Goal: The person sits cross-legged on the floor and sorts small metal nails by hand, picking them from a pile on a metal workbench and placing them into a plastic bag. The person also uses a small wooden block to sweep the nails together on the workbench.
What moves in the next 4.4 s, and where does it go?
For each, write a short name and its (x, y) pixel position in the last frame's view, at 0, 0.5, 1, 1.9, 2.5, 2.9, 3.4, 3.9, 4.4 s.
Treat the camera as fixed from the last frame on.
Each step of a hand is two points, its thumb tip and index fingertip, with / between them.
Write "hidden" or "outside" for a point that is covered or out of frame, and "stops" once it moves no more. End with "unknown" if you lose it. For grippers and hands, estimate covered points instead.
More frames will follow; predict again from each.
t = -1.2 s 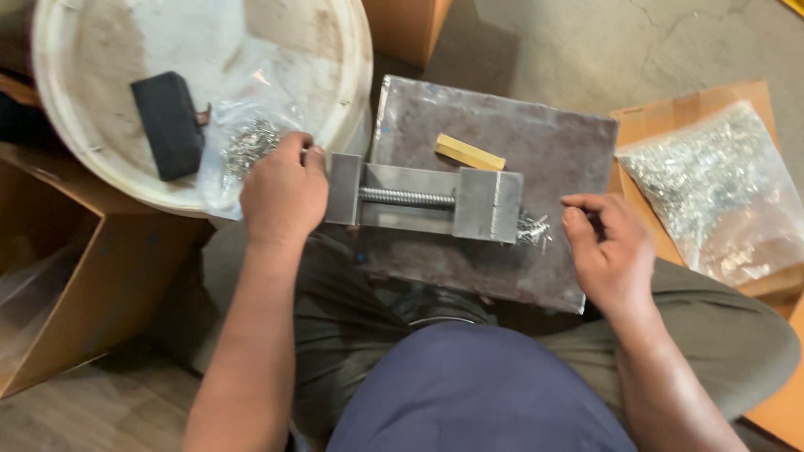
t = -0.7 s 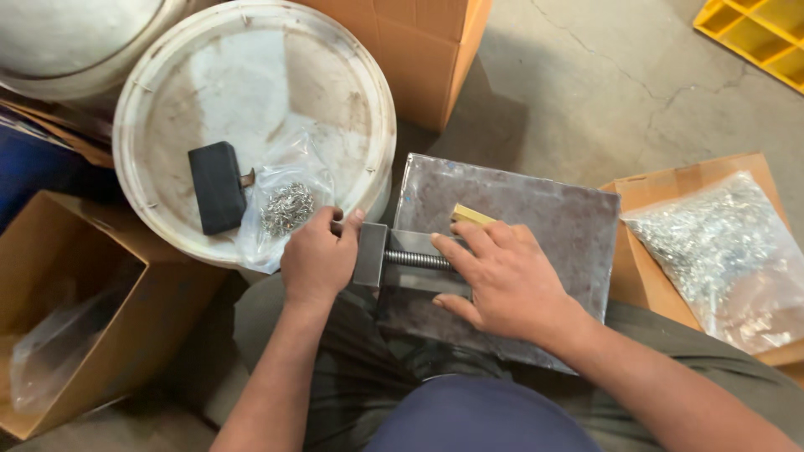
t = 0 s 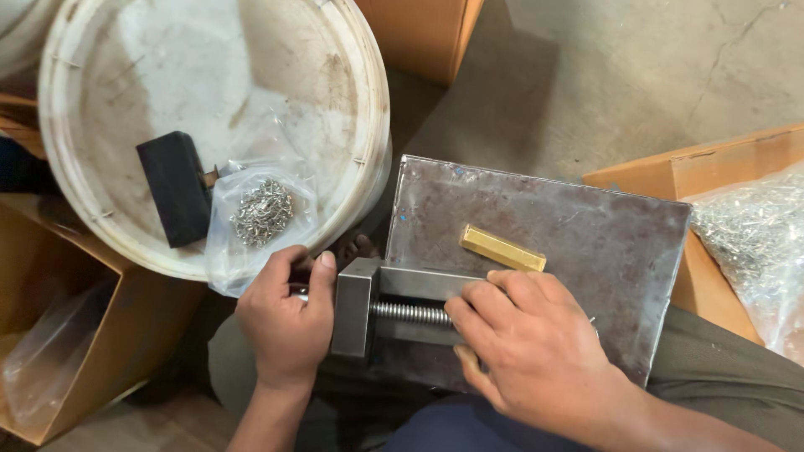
brass hexagonal bar: (502, 249) (502, 249) (488, 221) hidden hidden hidden hidden hidden hidden
small steel vise with screw handle: (433, 314) (438, 305) (455, 286) (453, 318) (448, 314) (445, 313) stops
left hand: (326, 254)/(309, 252) (334, 249)/(325, 244) (334, 252)/(323, 241) (567, 371)/(488, 279) (573, 383)/(486, 279) (572, 383)/(487, 276) (570, 387)/(486, 277) (566, 380)/(487, 277) (561, 368)/(489, 276)
right hand: (461, 357)/(452, 303) (461, 361)/(461, 297) (481, 248)/(492, 210) (719, 321)/(648, 339) (667, 328)/(624, 342) (643, 378)/(611, 385) (614, 391)/(588, 393) outside/(607, 451) outside/(580, 441)

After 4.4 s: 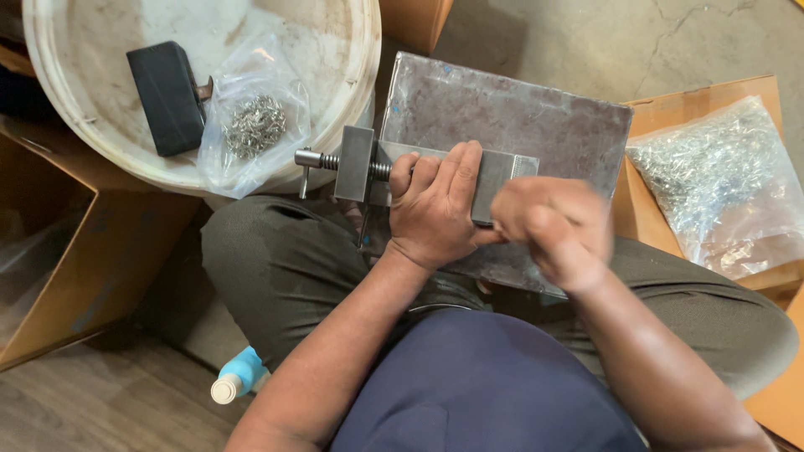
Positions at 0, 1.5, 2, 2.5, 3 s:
right hand: (552, 212)/(539, 240) (577, 109)/(551, 149) (620, 104)/(578, 148) (606, 115)/(573, 165) (635, 58)/(592, 83)

